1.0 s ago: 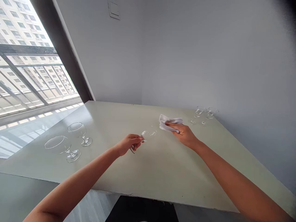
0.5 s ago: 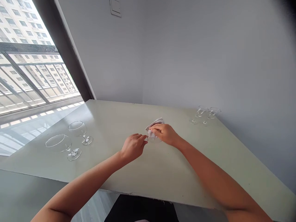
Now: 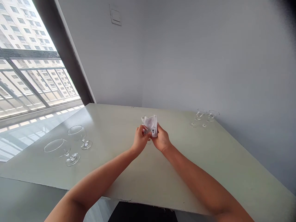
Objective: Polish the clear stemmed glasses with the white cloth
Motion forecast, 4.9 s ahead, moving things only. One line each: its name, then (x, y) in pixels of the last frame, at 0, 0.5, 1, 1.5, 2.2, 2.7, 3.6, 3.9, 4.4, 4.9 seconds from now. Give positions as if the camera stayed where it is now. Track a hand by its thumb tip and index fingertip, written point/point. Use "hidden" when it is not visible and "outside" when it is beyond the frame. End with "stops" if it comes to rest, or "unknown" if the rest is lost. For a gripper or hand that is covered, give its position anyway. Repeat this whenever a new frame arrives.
white cloth: (150, 125) (148, 132) (145, 148) (142, 128) (145, 132) (146, 151) (147, 155) (148, 153) (140, 153) (150, 149)
slender clear stemmed glass: (148, 130) (146, 132) (141, 130) (130, 128) (137, 121) (145, 126) (185, 115) (185, 115) (185, 118) (185, 118)
left hand: (151, 133)/(148, 131) (150, 137)/(149, 137) (148, 131)/(142, 127) (137, 124)/(135, 127) (131, 119)/(135, 119) (147, 130)/(139, 120) (153, 141)/(154, 139) (151, 137)/(152, 135) (98, 139)/(86, 137) (90, 133)/(82, 131)
right hand: (157, 122)/(153, 126) (151, 128)/(146, 132) (143, 141)/(143, 140) (144, 142)/(138, 140) (153, 127)/(151, 128) (146, 135)/(147, 133) (182, 117)/(183, 117) (182, 122)/(182, 119) (144, 162)/(139, 154) (156, 138)/(156, 139)

